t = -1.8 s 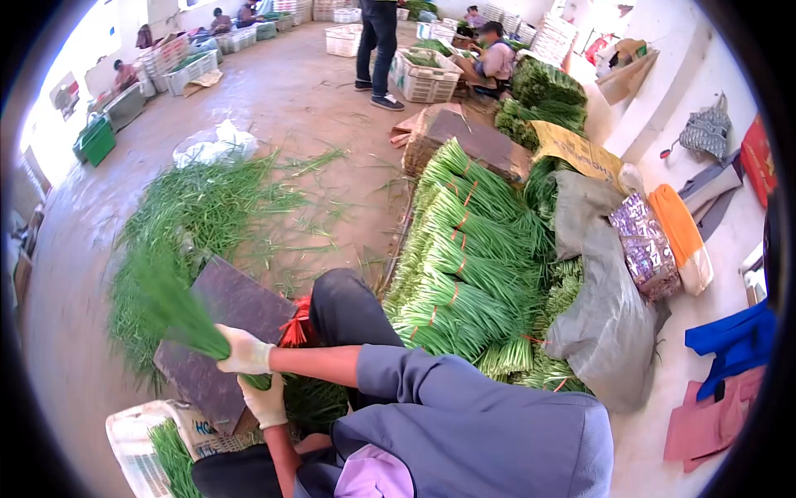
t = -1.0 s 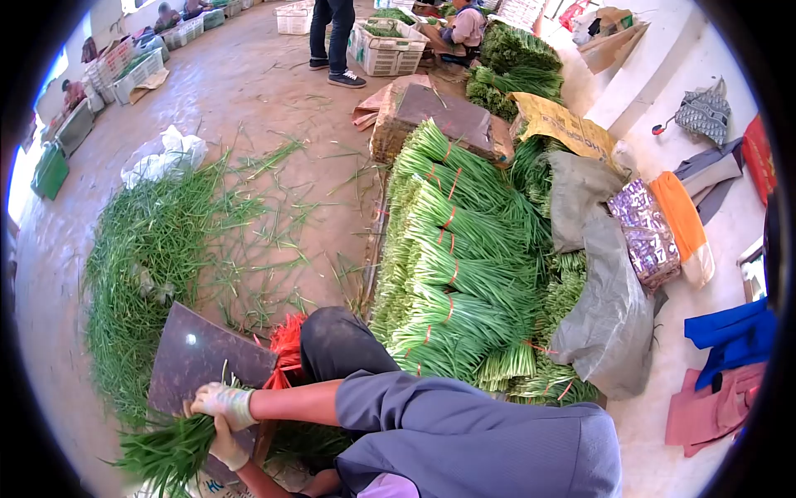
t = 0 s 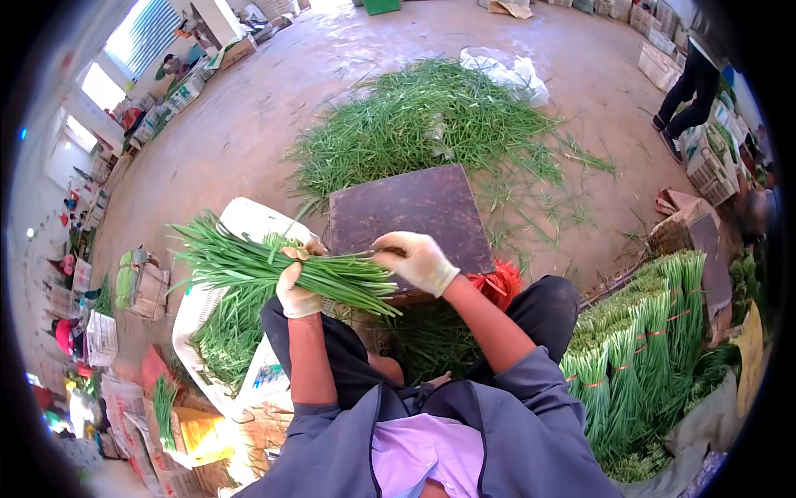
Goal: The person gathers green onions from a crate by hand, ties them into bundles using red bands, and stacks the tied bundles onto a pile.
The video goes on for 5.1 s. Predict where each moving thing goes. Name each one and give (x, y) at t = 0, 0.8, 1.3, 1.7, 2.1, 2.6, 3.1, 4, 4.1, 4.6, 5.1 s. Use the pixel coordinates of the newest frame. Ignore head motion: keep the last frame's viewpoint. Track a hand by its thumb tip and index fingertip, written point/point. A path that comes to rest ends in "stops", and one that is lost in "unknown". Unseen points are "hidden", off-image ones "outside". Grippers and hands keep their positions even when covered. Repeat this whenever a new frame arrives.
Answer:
bunch of green onions: (284, 268) (275, 290) (323, 278) (357, 277) (375, 272) (387, 273) (406, 277) (396, 242) (384, 241) (285, 250) (294, 253)
left hand: (297, 268)/(294, 256) (261, 286)/(259, 275) (340, 288)/(344, 274) (377, 301)/(382, 292) (393, 308)/(395, 296) (402, 314)/(405, 300) (400, 313)/(405, 304) (420, 269)/(420, 251) (408, 254)/(403, 240) (277, 238)/(279, 234) (276, 239)/(279, 236)
right hand: (378, 265)/(376, 248) (404, 232)/(407, 212) (363, 262)/(362, 244) (400, 215)/(404, 207) (413, 198)/(415, 197) (408, 214)/(415, 210) (457, 202)/(456, 206) (410, 246)/(396, 240) (393, 256)/(389, 240) (412, 267)/(415, 256) (374, 291)/(381, 270)

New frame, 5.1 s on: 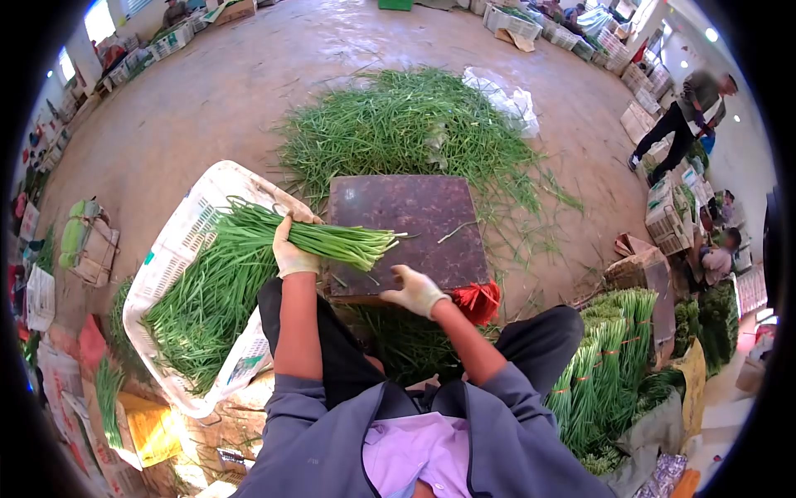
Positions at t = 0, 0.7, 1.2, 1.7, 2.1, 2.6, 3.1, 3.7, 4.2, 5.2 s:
bunch of green onions: (305, 237) (304, 237) (313, 243) (313, 245) (310, 247) (317, 250) (334, 223) (476, 249) (382, 278) (389, 258)
left hand: (286, 217)/(290, 213) (284, 221)/(291, 209) (286, 231)/(294, 204) (291, 230)/(302, 200) (283, 233)/(295, 203) (296, 230)/(312, 204) (334, 220)/(346, 207) (339, 229)/(329, 225) (339, 239)/(343, 232) (409, 289)/(415, 287)
right hand: (386, 289)/(393, 269) (393, 253)/(393, 235) (443, 235)/(434, 219) (406, 266)/(409, 248) (438, 298)/(444, 290) (365, 266)/(365, 239) (352, 294)/(365, 258) (463, 275)/(460, 280) (403, 323)/(402, 315) (425, 329)/(432, 300)

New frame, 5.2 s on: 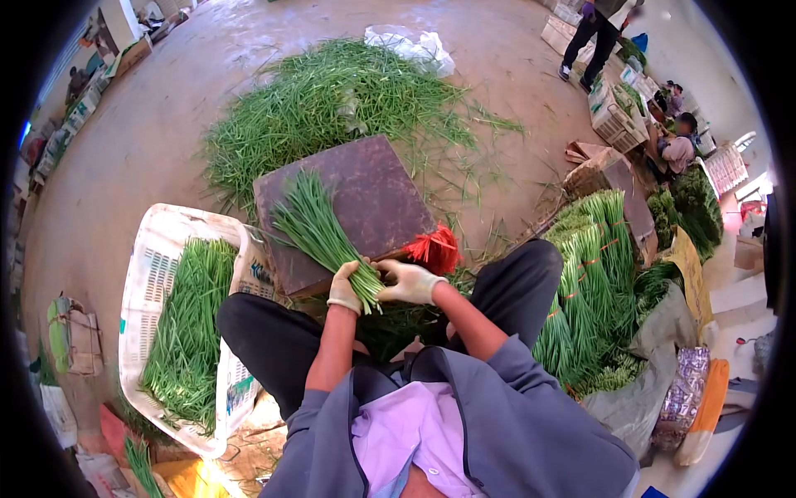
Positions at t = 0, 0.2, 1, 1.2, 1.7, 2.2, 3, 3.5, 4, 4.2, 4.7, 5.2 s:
left hand: (356, 263)/(361, 259) (353, 259)/(360, 254) (342, 257)/(360, 251) (342, 259)/(360, 253) (345, 262)/(356, 249) (348, 264)/(353, 249) (359, 266)/(361, 261) (372, 270)/(374, 256) (367, 269)/(364, 258) (359, 266)/(351, 250) (366, 273)/(358, 255) (366, 263)/(359, 246)
right hand: (380, 298)/(380, 266) (401, 282)/(403, 278) (376, 308)/(377, 316) (377, 306)/(375, 314) (375, 277)/(374, 269) (388, 290)/(388, 288) (395, 264)/(394, 264) (375, 254)/(374, 252) (404, 217)/(402, 213) (488, 189)/(487, 188) (454, 260)/(457, 257) (470, 251)/(471, 259)

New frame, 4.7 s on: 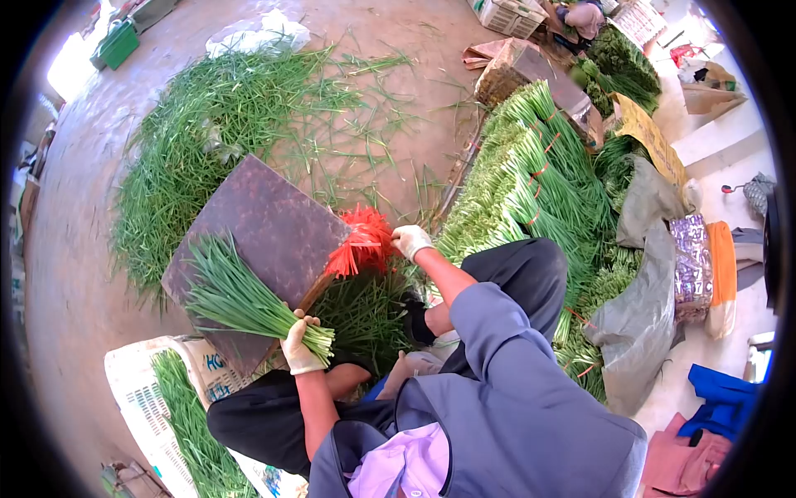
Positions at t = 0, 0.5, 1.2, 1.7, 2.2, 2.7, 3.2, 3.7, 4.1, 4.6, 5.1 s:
bunch of green onions: (255, 305) (246, 307) (220, 339) (212, 355) (190, 344) (249, 231) (252, 252) stops
red band: hidden (417, 253) (479, 292) (293, 189) (276, 275) stops
bunch of green onions: hidden hidden hidden hidden hidden hidden hidden (202, 383) (163, 410) (170, 383) (200, 434)
left hand: (302, 325)/(286, 307) (294, 321)/(279, 305) (261, 338)/(258, 330) (249, 355)/(239, 344) (247, 357)/(234, 342) (293, 284)/(272, 278) (186, 431)/(174, 435) (200, 379)/(193, 384) (176, 412)/(166, 405) (204, 449)/(184, 451) (173, 421)/(169, 392)
right hand: (390, 244)/(392, 238) (398, 239)/(404, 245) (477, 285)/(476, 290) (282, 196)/(291, 195) (262, 309)/(269, 305) (266, 266)/(267, 232) (257, 283)/(246, 236) (269, 307)/(246, 270) (181, 428)/(151, 379) (148, 352)/(137, 338) (253, 457)/(226, 447)

